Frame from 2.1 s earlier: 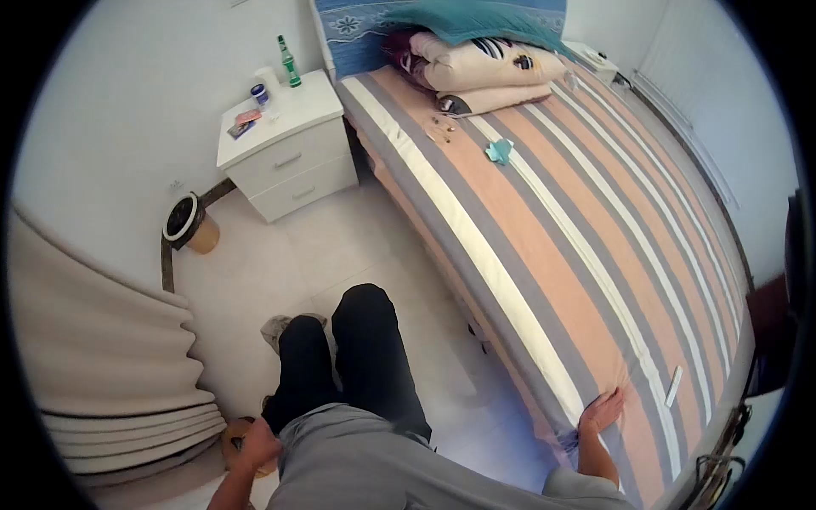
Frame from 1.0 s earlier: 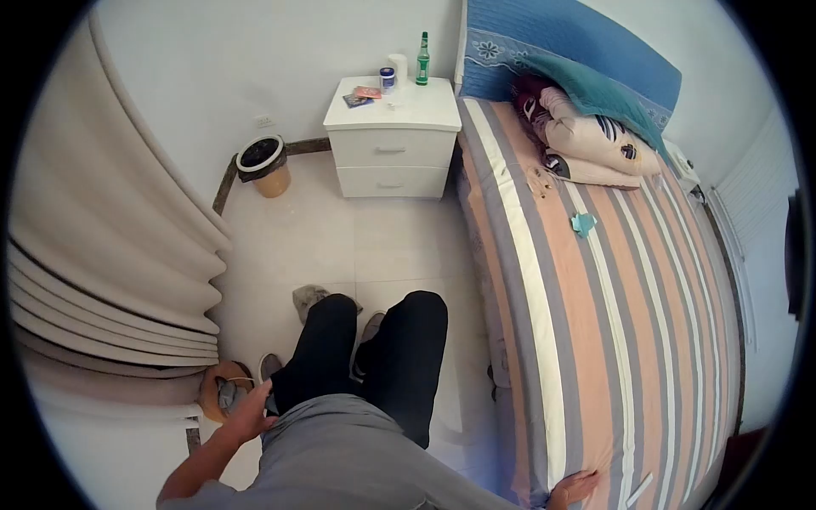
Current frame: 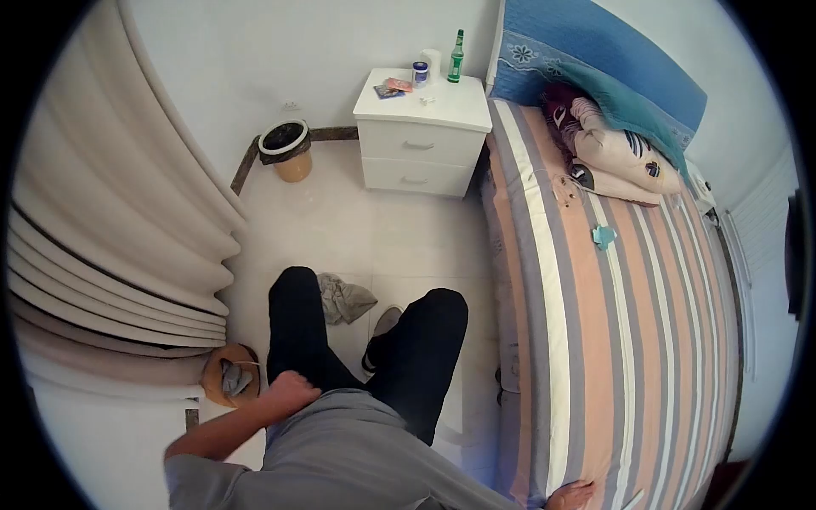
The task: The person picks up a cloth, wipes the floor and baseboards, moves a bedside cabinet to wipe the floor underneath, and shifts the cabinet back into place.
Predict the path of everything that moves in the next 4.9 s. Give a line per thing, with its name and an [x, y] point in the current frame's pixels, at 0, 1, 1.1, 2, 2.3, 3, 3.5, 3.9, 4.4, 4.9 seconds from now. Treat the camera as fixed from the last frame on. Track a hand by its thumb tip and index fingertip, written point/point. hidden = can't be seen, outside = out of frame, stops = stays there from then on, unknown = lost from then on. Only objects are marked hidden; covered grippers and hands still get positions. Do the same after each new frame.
grey cleaning cloth: [343, 300] [343, 300] [343, 300] [313, 236] [270, 181] [281, 164] [286, 145] [295, 129] [321, 138] [317, 136]
waste bin with black liner: [287, 150] [287, 150] [287, 150] [287, 150] [287, 150] [287, 150] [287, 150] [287, 150] [289, 147] [281, 176]
left hand: [306, 400]/[306, 397] [297, 349]/[298, 343] [292, 344]/[294, 337] [277, 255]/[276, 247] [277, 206]/[267, 191] [281, 170]/[282, 162] [234, 156]/[233, 146] [243, 155]/[246, 158] [272, 146]/[269, 152] [255, 177]/[257, 180]
right hand: [590, 478]/[596, 481] [499, 272]/[505, 268] [425, 242]/[429, 233] [321, 224]/[318, 225] [272, 169]/[265, 172] [280, 149]/[289, 163] [289, 137]/[289, 138] [302, 121]/[301, 120] [327, 129]/[327, 132] [323, 128]/[322, 132]

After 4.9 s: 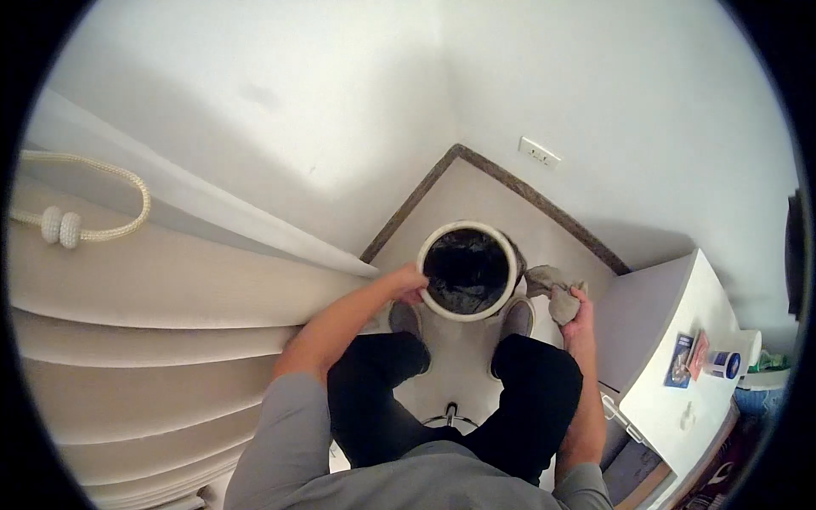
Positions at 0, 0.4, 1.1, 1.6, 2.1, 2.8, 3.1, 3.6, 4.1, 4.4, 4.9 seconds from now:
grey cleaning cloth: [556, 292] [548, 300] [563, 350] [555, 338] [544, 276] [533, 143] [521, 137] [527, 142] [541, 162] [499, 162] [495, 166]
waste bin with black liner: [468, 270] [460, 275] [382, 282] [344, 370] [309, 372] hidden hidden hidden [323, 297] stops
left hand: [426, 285]/[428, 281] [418, 285]/[420, 278] [343, 301]/[342, 293] [306, 389]/[301, 374] [296, 383]/[290, 367] [393, 300]/[400, 275] [394, 285]/[402, 262] [393, 290]/[401, 263] [396, 297]/[406, 270] stops
right hand: [572, 287]/[566, 280] [568, 289]/[561, 283] [586, 321]/[587, 312] [582, 292]/[580, 278] [570, 245]/[570, 239] [535, 170]/[537, 151] [525, 162]/[524, 143] [538, 167]/[537, 148] [558, 190]/[563, 172] [525, 182]/[526, 162] [513, 183]/[514, 166]

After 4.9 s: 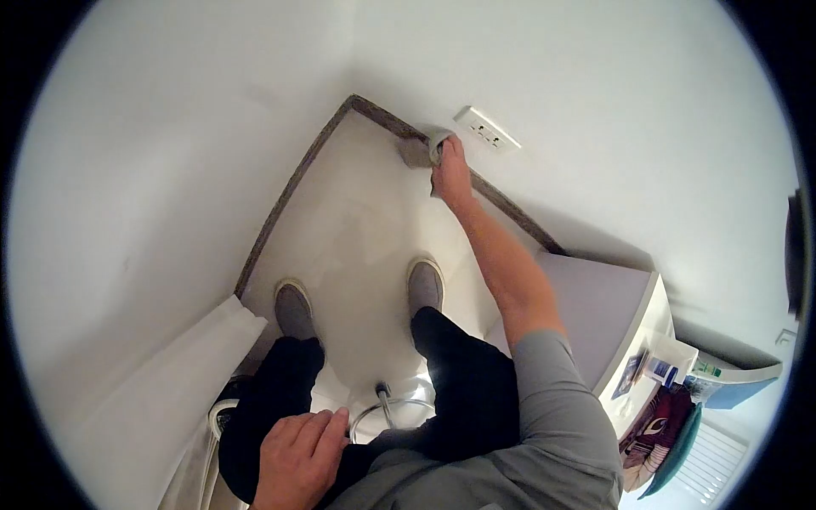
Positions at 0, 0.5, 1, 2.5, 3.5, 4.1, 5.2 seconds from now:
grey cleaning cloth: [425, 153] [434, 178] [436, 212] [358, 121] [437, 192] [385, 144] [488, 218]
left hand: [344, 446]/[345, 417] [343, 440]/[346, 412] [317, 345]/[297, 330] [314, 314]/[272, 309] stops
right hand: [438, 159]/[442, 135] [450, 182]/[455, 166] [423, 231]/[429, 206] [358, 132]/[357, 119] [427, 216]/[418, 200] [388, 160]/[378, 147] [486, 233]/[484, 217]

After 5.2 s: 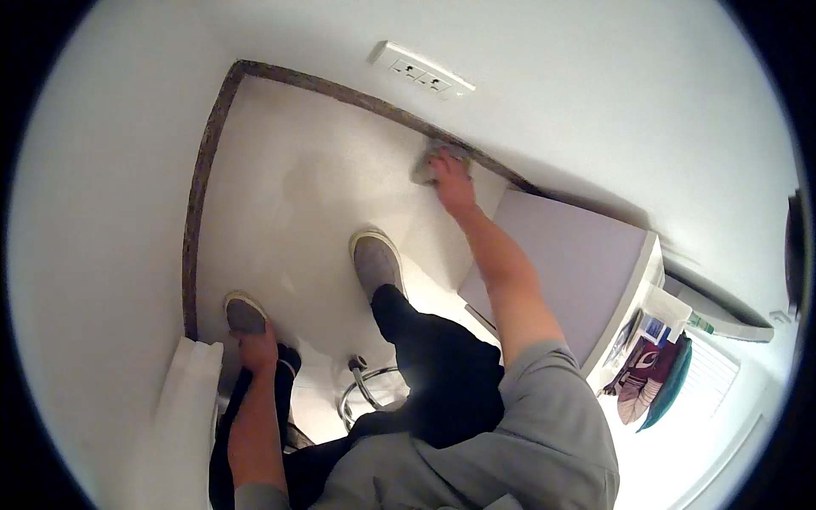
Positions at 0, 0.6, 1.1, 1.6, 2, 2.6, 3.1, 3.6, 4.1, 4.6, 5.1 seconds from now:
grey cleaning cloth: [437, 161] [453, 247] [439, 284] [379, 176] [425, 220] [323, 264] [247, 180] [241, 178] [228, 230] [244, 297] [282, 263]
left hand: [269, 322]/[227, 333] [268, 322]/[228, 330] [269, 322]/[229, 332] [266, 321]/[226, 331] [266, 316]/[228, 327] [262, 312]/[238, 329] [261, 312]/[232, 329] [260, 313]/[246, 333] [260, 324]/[239, 335] [254, 333]/[242, 337] [255, 338]/[230, 349]
right hand: [438, 179]/[432, 160] [465, 233]/[468, 215] [448, 279]/[440, 265] [382, 192]/[367, 169] [429, 207]/[427, 185] [322, 276]/[301, 271] [239, 208]/[226, 197] [229, 205]/[214, 191] [248, 224]/[227, 217] [250, 310]/[240, 312] [295, 279]/[274, 276]

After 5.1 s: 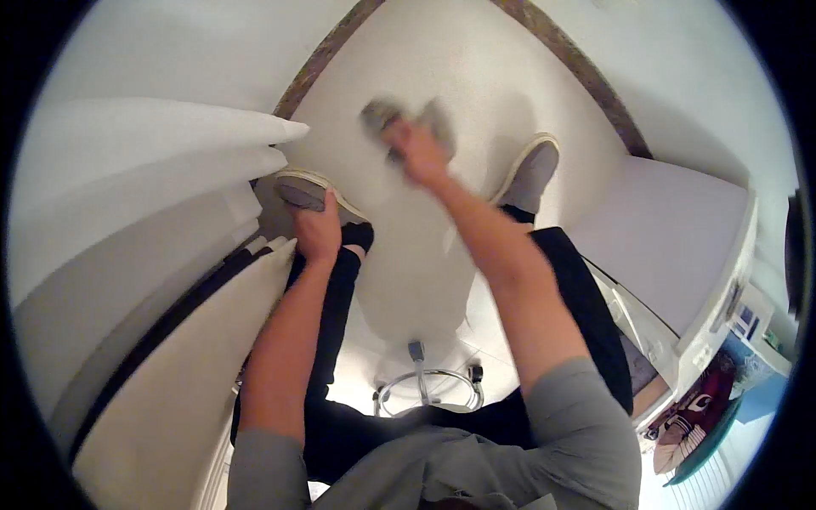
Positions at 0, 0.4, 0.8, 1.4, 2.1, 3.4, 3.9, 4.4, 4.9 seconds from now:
grey cleaning cloth: [405, 126] [443, 263] [575, 352] [526, 296] [503, 80] [472, 220] [560, 173] [553, 162] [557, 233]
left hand: [331, 190]/[286, 201] [339, 227]/[309, 226] [351, 333]/[315, 314] [366, 295]/[334, 288] [366, 280]/[332, 286] [364, 279]/[311, 284] [364, 279]/[331, 290] stops
right hand: [410, 152]/[390, 137] [451, 250]/[447, 227] [571, 288]/[573, 243] [524, 276]/[514, 252] [484, 95]/[495, 70] [470, 210]/[467, 180] [540, 189]/[548, 171] [558, 165]/[556, 155] [541, 248]/[553, 231]

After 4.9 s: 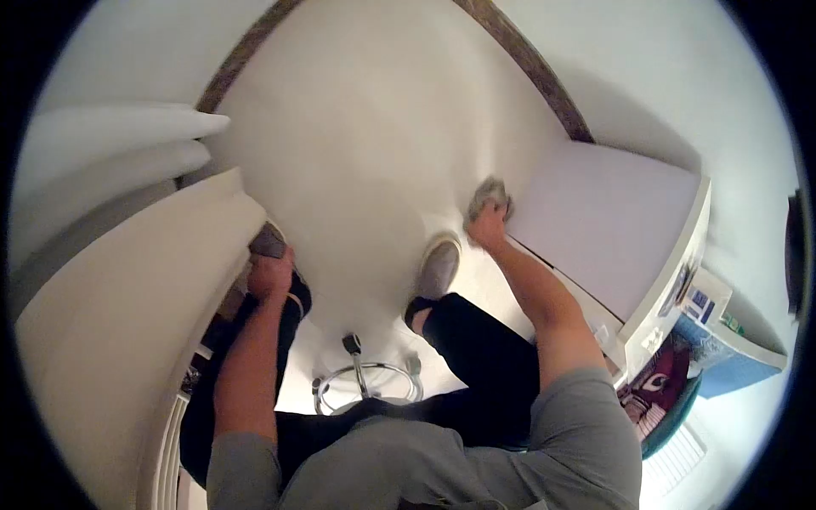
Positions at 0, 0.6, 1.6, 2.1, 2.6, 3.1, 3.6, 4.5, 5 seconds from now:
grey cleaning cloth: [490, 204] [306, 61] [348, 200] [339, 282] [444, 308] [426, 305] [427, 315] stops
green bottle: [732, 325] [732, 325] [732, 325] [732, 325] [732, 325] [732, 325] [732, 325] [720, 333] [679, 408]
left hand: [291, 249]/[256, 261] [288, 251]/[252, 255] [288, 249]/[258, 255] [313, 280]/[283, 262] [436, 439]/[426, 400] [472, 416]/[473, 383] [496, 458]/[495, 429] [543, 440]/[564, 415] [553, 437]/[579, 415]
right hand: [474, 219]/[488, 202] [280, 94]/[277, 80] [351, 234]/[348, 223] [348, 321]/[354, 314] [452, 387]/[457, 372] [448, 368]/[449, 352] [557, 408]/[567, 388] [712, 307]/[719, 308] [674, 385]/[679, 385]

